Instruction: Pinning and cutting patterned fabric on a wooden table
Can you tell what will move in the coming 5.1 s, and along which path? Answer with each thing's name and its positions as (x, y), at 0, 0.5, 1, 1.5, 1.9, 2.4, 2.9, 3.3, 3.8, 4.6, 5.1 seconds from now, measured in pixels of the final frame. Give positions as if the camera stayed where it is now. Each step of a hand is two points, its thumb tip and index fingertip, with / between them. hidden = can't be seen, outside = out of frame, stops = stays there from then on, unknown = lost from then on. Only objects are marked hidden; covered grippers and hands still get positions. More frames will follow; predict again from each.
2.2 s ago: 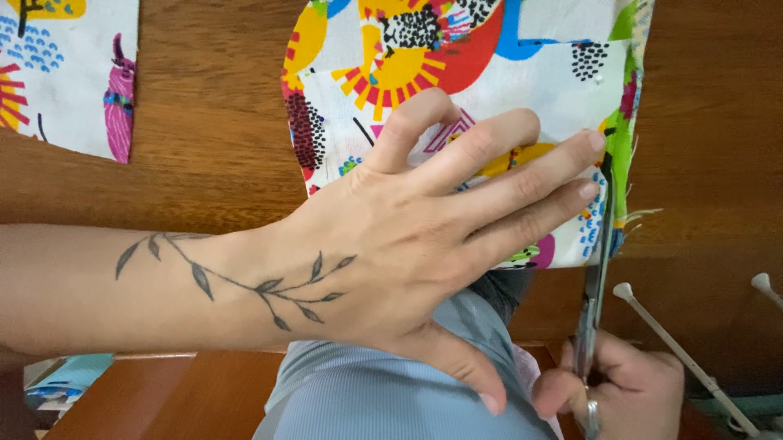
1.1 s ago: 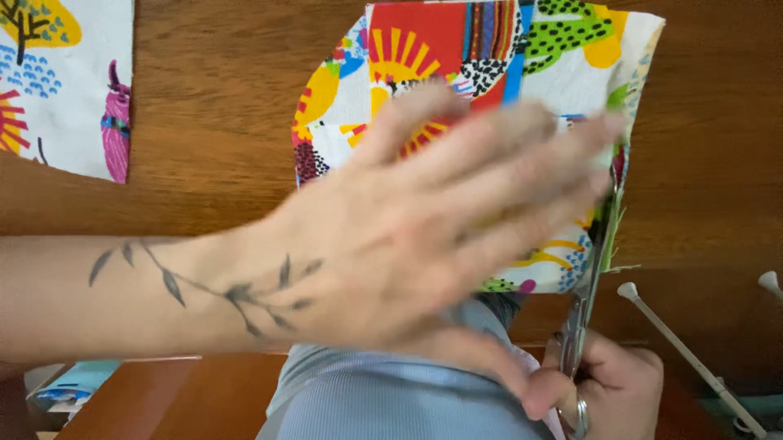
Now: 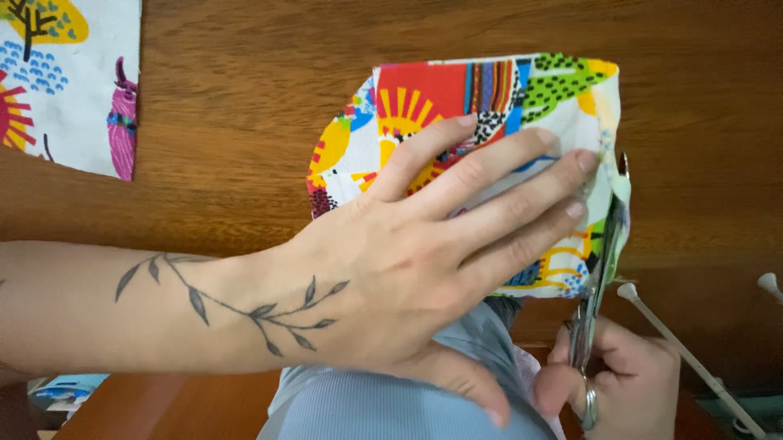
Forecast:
metal scissors: (589, 312) (588, 329) (569, 321) (584, 323) (602, 316) (597, 307) (621, 300) (667, 218) (642, 116) (654, 109) (716, 80)
rounded llama-print fabric piece: (471, 165) (502, 197) (449, 241) (456, 258) (478, 249) (458, 248) (469, 250) (462, 228) (438, 183) (434, 190) (448, 220)
left hand: (515, 435)/(581, 207) (549, 238)/(608, 149) (599, 158)/(585, 134) (693, 203)/(641, 161) (628, 261)/(696, 60) (618, 261)/(670, 20) (630, 262)/outside (715, 109)/outside unknown
right hand: (530, 379)/(558, 375) (559, 395)/(577, 407) (532, 391)/(556, 388) (559, 413)/(569, 384) (591, 430)/(585, 381) (543, 412)/(581, 355) (580, 421)/(597, 361) (598, 357)/(655, 325) (618, 278)/(641, 219) (582, 240)/(688, 242) (610, 184)/(623, 210)

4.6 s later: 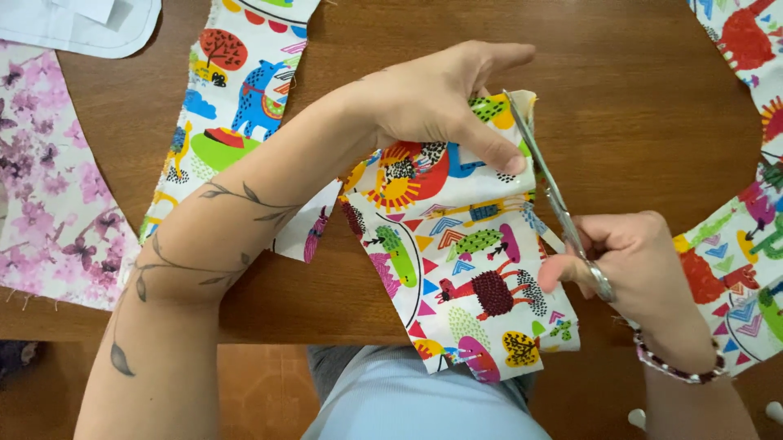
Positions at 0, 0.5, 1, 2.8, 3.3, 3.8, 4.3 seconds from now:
metal scissors: (563, 214) (584, 201) (604, 202) hidden hidden hidden hidden
rounded llama-print fabric piece: (460, 242) (463, 254) (463, 255) (531, 216) (538, 203) (528, 202) (516, 192)
left hand: (519, 170)/(527, 54) (524, 194)/(545, 83) (510, 172)/(569, 100) (601, 208)/(650, 213) (506, 263)/(532, 237) (464, 274)/(528, 251) (463, 285)/(502, 237)
right hand: (536, 275)/(594, 282) (549, 249)/(560, 265) (556, 257)/(622, 233) unknown

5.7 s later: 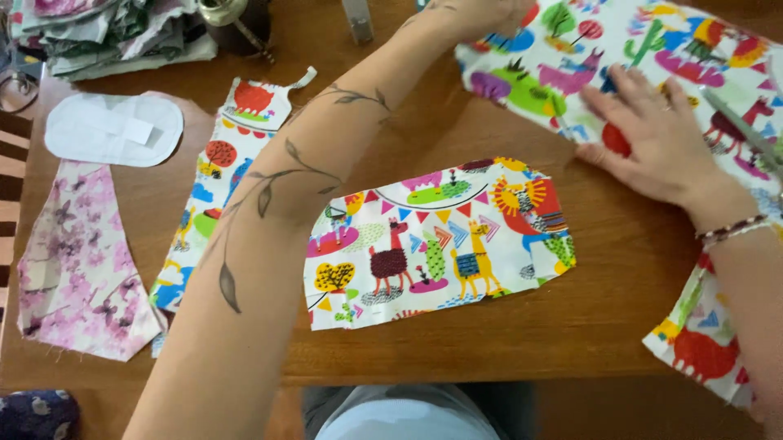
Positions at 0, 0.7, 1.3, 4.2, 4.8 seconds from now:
rounded llama-print fabric piece: (438, 244) (428, 266) (294, 332) (489, 214) (485, 224)
large llama-print fabric sheet: (661, 86) (671, 83) (545, 156) (454, 156) (454, 156)
right hand: (578, 146)/(581, 87) (610, 101)/(593, 70) (481, 224)/(449, 185) (596, 194)/(601, 170) (585, 198)/(606, 154)

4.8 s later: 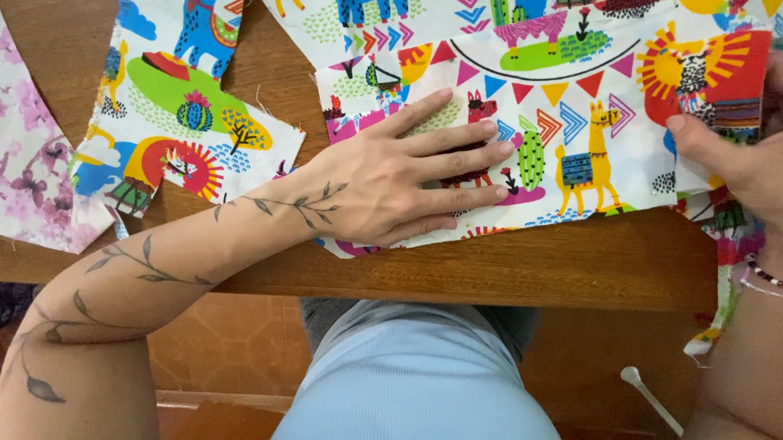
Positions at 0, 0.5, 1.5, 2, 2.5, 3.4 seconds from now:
rounded llama-print fabric piece: (538, 141) (533, 139) (528, 142) (509, 125) (532, 123) (520, 134)
left hand: (461, 227)/(511, 193) (460, 224)/(511, 190) (516, 219)/(581, 185) (509, 228)/(563, 177) (511, 225)/(571, 170) (516, 227)/(578, 182)
right hand: (675, 122)/(736, 62) (670, 123)/(729, 61) (600, 173)/(598, 99) (593, 192)/(606, 98) (626, 116)/(611, 85) outside

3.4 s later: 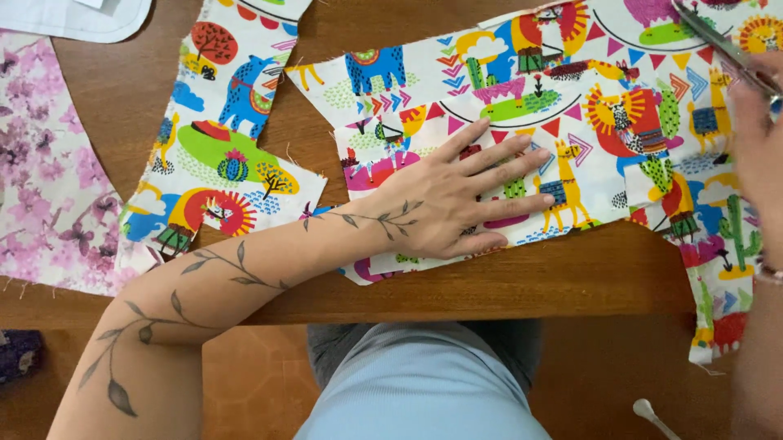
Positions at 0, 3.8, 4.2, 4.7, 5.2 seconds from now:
rounded llama-print fabric piece: (502, 169) (487, 183) (483, 182) (481, 186) (476, 190)
left hand: (508, 242)/(552, 202) (431, 313)/(449, 242) (433, 312)/(451, 241) (433, 313)/(450, 244) (418, 273)/(437, 244)

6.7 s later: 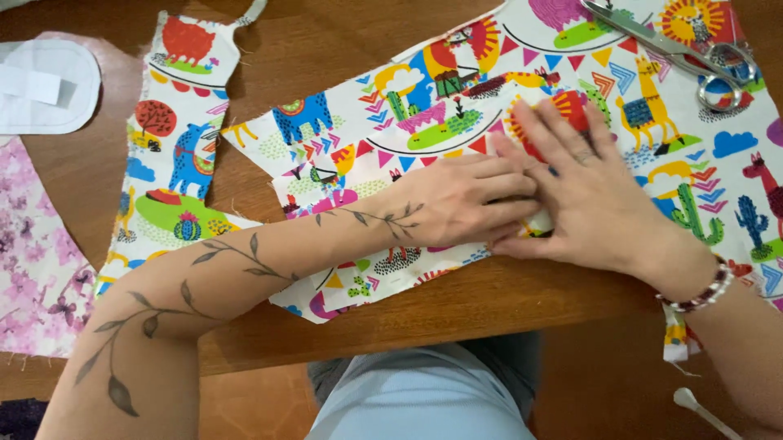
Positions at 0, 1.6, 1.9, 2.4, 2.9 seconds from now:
left hand: (525, 228)/(521, 213) (514, 223)/(561, 180) (517, 223)/(566, 181) (514, 227)/(561, 183) (475, 6)/outside
right hand: (495, 250)/(490, 136) (615, 48)/outside (597, 45)/outside (579, 46)/outside outside

